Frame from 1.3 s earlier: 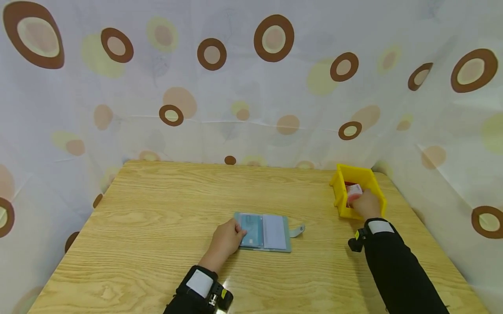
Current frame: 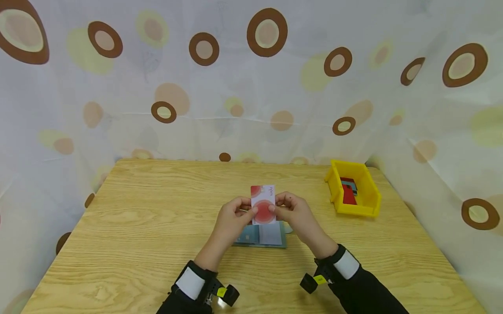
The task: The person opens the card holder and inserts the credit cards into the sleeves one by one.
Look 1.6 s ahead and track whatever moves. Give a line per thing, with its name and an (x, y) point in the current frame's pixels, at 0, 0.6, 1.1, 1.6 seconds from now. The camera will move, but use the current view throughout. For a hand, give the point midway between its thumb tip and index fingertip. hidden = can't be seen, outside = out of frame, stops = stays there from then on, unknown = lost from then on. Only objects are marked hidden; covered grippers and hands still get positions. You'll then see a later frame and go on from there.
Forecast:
red and white credit card: (263, 205) (251, 221) (254, 225) (259, 226)
left hand: (262, 204) (252, 213) (254, 216) (259, 217)
right hand: (276, 203) (280, 219) unknown

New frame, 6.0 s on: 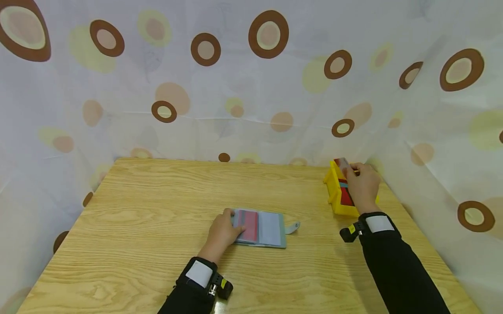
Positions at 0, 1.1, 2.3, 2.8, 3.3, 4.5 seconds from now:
red and white credit card: (343, 167) (268, 234) (246, 223) (247, 225) hidden hidden
right hand: (349, 167) (276, 225) (253, 211) (288, 216) (286, 218) (264, 219)

